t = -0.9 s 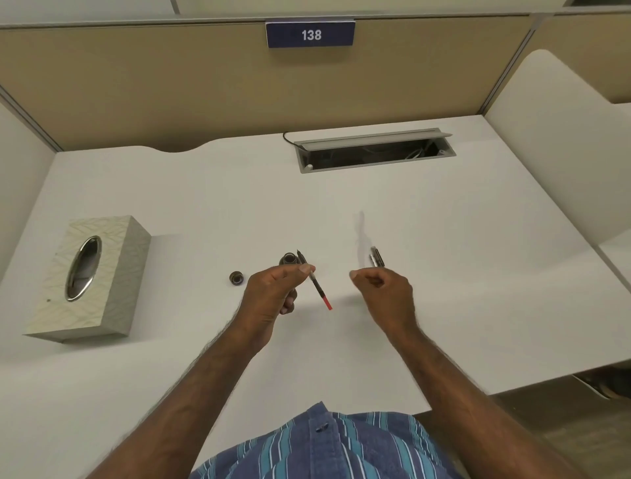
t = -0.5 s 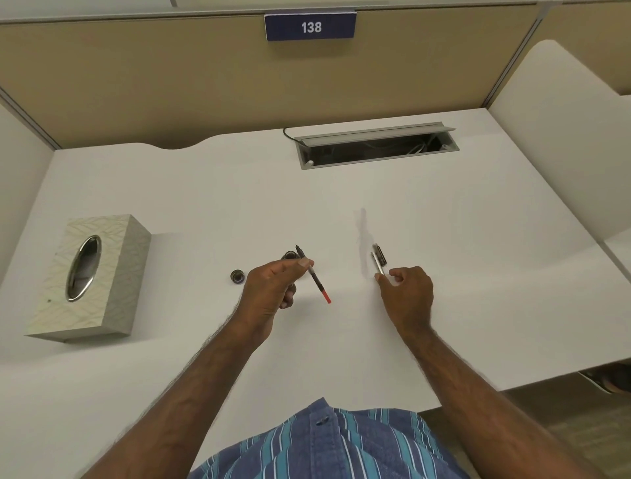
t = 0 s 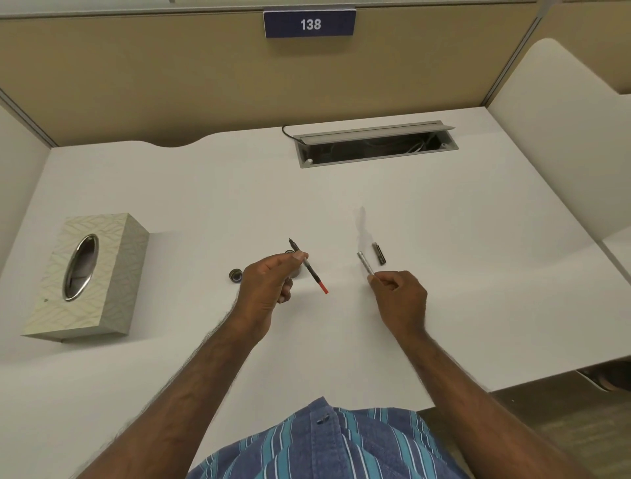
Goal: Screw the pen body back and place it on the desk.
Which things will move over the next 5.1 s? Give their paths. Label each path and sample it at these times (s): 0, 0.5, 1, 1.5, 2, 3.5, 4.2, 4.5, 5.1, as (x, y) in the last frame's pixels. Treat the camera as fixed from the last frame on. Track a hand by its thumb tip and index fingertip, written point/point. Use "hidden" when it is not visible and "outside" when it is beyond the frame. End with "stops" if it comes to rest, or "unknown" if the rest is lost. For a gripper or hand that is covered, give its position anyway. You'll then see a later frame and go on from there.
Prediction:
black pen nib section with ink converter: (303, 260) (291, 241) (291, 240) (302, 247) stops
silver patterned pen barrel: (367, 267) (336, 285) (331, 285) (325, 276) (323, 269) (321, 273) stops
left hand: (297, 256)/(303, 258) (285, 239)/(292, 240) (285, 237)/(291, 238) (299, 246)/(305, 248) (304, 245)/(308, 247) (303, 246)/(307, 248) (302, 248)/(306, 252) stops
right hand: (371, 279)/(373, 281) (346, 300)/(349, 299) (341, 298)/(345, 298) (338, 290)/(341, 288) (336, 282)/(336, 277) (338, 280)/(330, 282) (331, 281)/(328, 282) (334, 276)/(327, 284) (329, 279)/(324, 283)

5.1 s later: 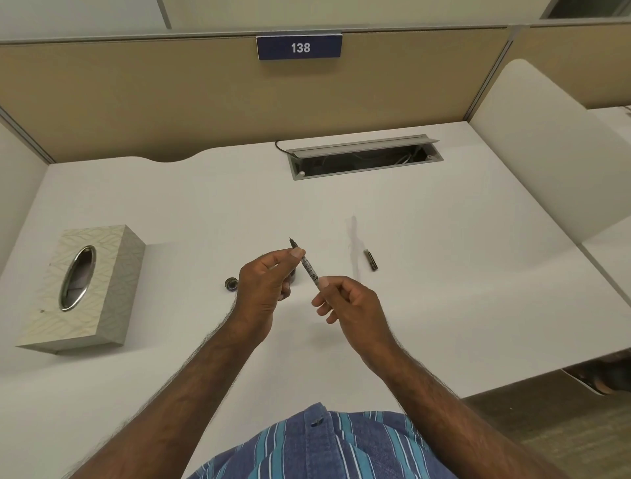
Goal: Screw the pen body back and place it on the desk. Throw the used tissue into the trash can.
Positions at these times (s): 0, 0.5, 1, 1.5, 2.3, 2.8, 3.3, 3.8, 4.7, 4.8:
black pen nib section with ink converter: (299, 253) (300, 252) (300, 253) (303, 254) (314, 262) (339, 260) (344, 260) stops
silver patterned pen barrel: (314, 278) (316, 280) (315, 278) (316, 278) (321, 280) (342, 271) (348, 269) (349, 270) (354, 283) (354, 283)
used white tissue: hidden hidden hidden hidden hidden (294, 300) (289, 304) (289, 309) (303, 322) (298, 331)
left hand: (298, 253)/(302, 260) (300, 253)/(305, 258) (301, 254)/(306, 258) (304, 254)/(308, 258) (315, 263)/(317, 272) (309, 266)/(317, 278) (303, 274)/(312, 286) (298, 278)/(309, 289) (294, 318)/(301, 298) (289, 323)/(295, 302)
right hand: (322, 282)/(317, 287) (326, 280)/(316, 288) (316, 285)/(320, 285) (326, 282)/(313, 295) (322, 285)/(326, 282) (342, 275)/(343, 278) (349, 273)/(349, 284) (350, 278)/(358, 289) (304, 336)/(300, 312) (294, 352)/(287, 321)

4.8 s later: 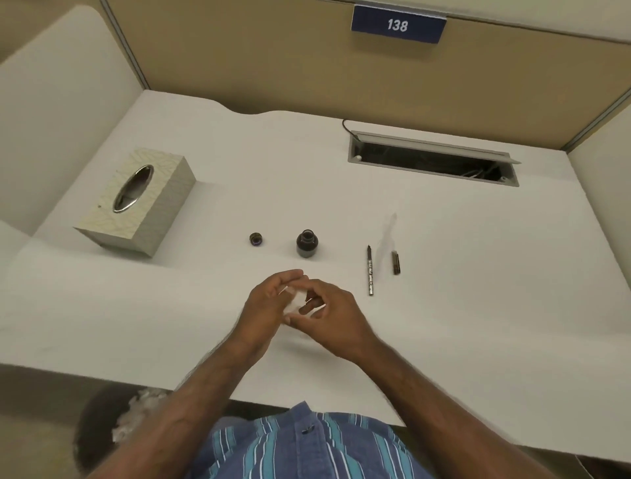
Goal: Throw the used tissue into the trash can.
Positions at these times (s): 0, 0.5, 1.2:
used white tissue: (295, 300) (223, 327) (16, 437)
left hand: (291, 290)/(302, 273) (207, 318)/(211, 311) outside/(7, 434)
right hand: (284, 317)/(288, 287) (219, 319)/(215, 315) (28, 423)/(19, 421)

